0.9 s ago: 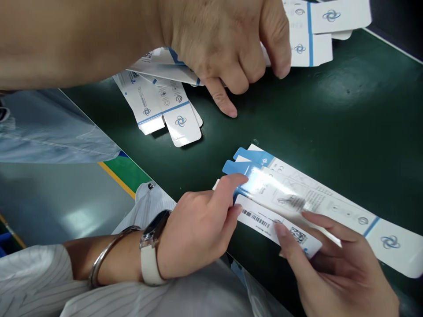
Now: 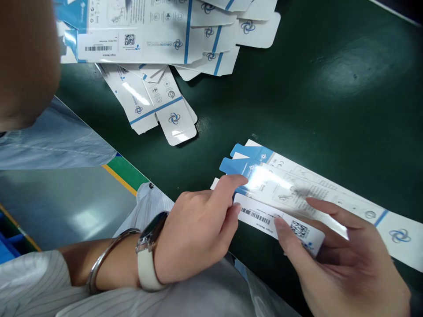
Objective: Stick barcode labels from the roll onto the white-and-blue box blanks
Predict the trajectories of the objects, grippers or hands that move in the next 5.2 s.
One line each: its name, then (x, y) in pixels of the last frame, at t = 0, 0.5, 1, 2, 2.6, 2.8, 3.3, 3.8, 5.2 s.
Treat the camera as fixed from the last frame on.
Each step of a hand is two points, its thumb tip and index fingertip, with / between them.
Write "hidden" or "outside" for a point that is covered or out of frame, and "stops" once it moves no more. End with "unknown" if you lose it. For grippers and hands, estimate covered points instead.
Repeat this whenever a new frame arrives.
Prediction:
white-and-blue box blank: (314, 201) (314, 201) (314, 201) (314, 201) (314, 201) (314, 201) (314, 201) (345, 204) outside
left hand: (235, 207)/(246, 184) (236, 208)/(247, 186) (234, 203)/(234, 193) (254, 265)/(257, 204) outside/(349, 242) outside/(332, 266) (240, 239)/(269, 219) (308, 229)/(373, 235) unknown
right hand: (283, 217)/(312, 201) (282, 214)/(313, 201) (283, 215)/(311, 201) (382, 255)/outside (359, 244)/(365, 218) (371, 262)/(388, 233) (279, 268)/(302, 266) outside outside

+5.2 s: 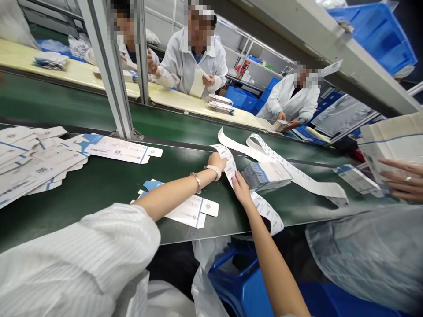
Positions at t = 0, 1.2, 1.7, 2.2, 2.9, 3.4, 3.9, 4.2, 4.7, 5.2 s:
strip of barcode labels: (250, 192) (167, 244) (154, 236) (155, 243) (158, 245) (149, 247) (141, 243) (140, 248) stops
barcode label: hidden (171, 234) (156, 229) (154, 237) (157, 239) (169, 228) (179, 240) (191, 214) (181, 227) (178, 233)
right hand: (232, 178)/(233, 173) (181, 245)/(193, 211) (165, 237)/(171, 224) (166, 239)/(164, 230) (172, 239)/(157, 242) (182, 228)/(164, 236) (191, 241)/(187, 236) (195, 219)/(201, 209) (190, 228)/(195, 217) (184, 230)/(193, 221)

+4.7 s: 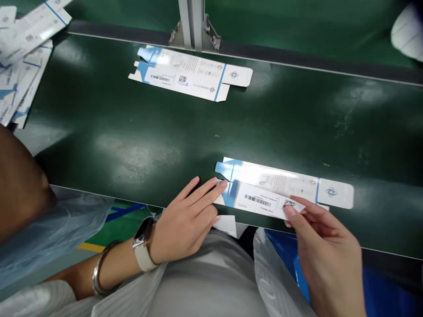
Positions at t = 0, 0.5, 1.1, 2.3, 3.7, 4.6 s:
white-and-blue box blank: (279, 188) (279, 188) (279, 188) (279, 188) hidden (114, 68)
strip of barcode labels: (226, 225) (226, 225) (226, 225) (226, 225) (209, 235) (208, 220)
barcode label: (268, 202) (263, 207) (262, 204) (257, 201) hidden hidden
left hand: (213, 218)/(211, 221) (214, 219)/(212, 224) (215, 223)/(212, 227) (209, 217)/(210, 225) (192, 212)/(198, 220) (196, 202)/(197, 211)
right hand: (288, 213)/(295, 198) (279, 213)/(288, 200) (278, 213)/(286, 201) (269, 203)/(288, 191) unknown

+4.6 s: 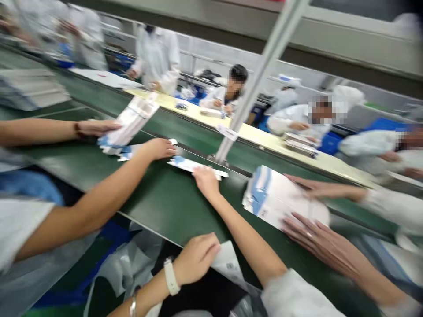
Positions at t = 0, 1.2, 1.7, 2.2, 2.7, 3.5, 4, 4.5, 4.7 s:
strip of barcode labels: (228, 264) (244, 246) (245, 250) (241, 252) (245, 252) (235, 273) stops
barcode label: hidden (240, 246) (241, 252) (237, 252) (248, 258) (275, 250) (272, 243) stops
left hand: (221, 248)/(218, 260) (261, 228)/(259, 238) (261, 231)/(260, 240) (258, 231)/(257, 239) (254, 228)/(241, 235) (243, 240)/(240, 243) (240, 240)/(236, 242) stops
right hand: (197, 178)/(194, 171) (255, 245)/(263, 227) (256, 245)/(258, 228) (256, 246)/(254, 242) (266, 265)/(265, 249) (295, 250)/(302, 251) (288, 244)/(293, 243) stops

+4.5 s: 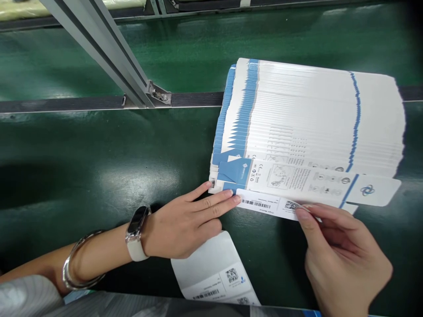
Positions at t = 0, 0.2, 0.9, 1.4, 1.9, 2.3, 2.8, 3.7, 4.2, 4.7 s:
white-and-blue box blank: (299, 185) (299, 185) (299, 185) (299, 185) (299, 185) (299, 197) (195, 148) (96, 162) stops
strip of barcode labels: (214, 270) (214, 270) (214, 270) (214, 270) (214, 270) (214, 270) (217, 274) (215, 269) (218, 274) (218, 283)
barcode label: (271, 205) (271, 205) (268, 203) (270, 198) (270, 198) (263, 192) (174, 164) (82, 178) stops
barcode label: hidden hidden hidden hidden hidden hidden hidden (215, 266) (213, 273) (235, 241)
left hand: (214, 230)/(209, 229) (214, 231)/(209, 230) (211, 225)/(206, 229) (213, 230)/(215, 225) (211, 229)/(213, 227) (216, 238)/(221, 231) (221, 251)/(217, 242) (234, 281)/(241, 274) (233, 285)/(239, 276) (219, 264)/(219, 254)
right hand: (298, 213)/(308, 207) (298, 213)/(308, 206) (299, 211)/(324, 197) (218, 244)/(234, 199) (317, 231)/(375, 217) (315, 225)/(381, 214) (288, 215)/(317, 160) (235, 284)/(235, 269) (240, 284)/(236, 296) unknown

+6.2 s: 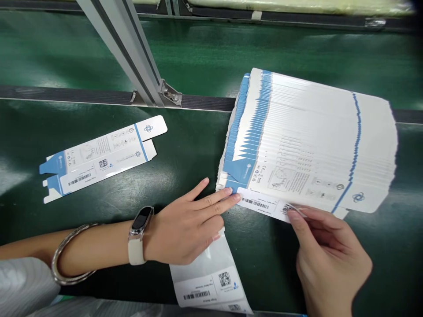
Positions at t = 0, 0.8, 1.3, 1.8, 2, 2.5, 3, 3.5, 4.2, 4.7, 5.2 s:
white-and-blue box blank: (291, 187) (291, 187) (291, 187) (291, 187) (291, 187) (291, 187) (291, 187) (291, 187) (291, 187) (298, 195) (323, 138)
barcode label: (266, 204) (265, 202) (265, 202) (265, 202) (265, 202) (268, 205) (267, 212) (269, 215) (262, 211) (268, 202) (249, 154)
left hand: (219, 235)/(211, 234) (219, 237)/(213, 231) (219, 244)/(214, 235) (218, 248)/(214, 234) (218, 248)/(215, 233) (217, 247)/(217, 231) (217, 248)/(217, 232) (216, 247)/(217, 230) (216, 248)/(217, 234) (217, 250)/(214, 234) (224, 249)/(217, 233)
right hand: (290, 213)/(300, 208) (289, 234)/(338, 211) (249, 248)/(267, 217) (285, 217)/(295, 209) (283, 215)/(297, 212) (288, 217)/(295, 213) (290, 223)/(295, 221) (291, 224)/(296, 225) (249, 242)/(272, 208) (309, 238)/(373, 226) unknown

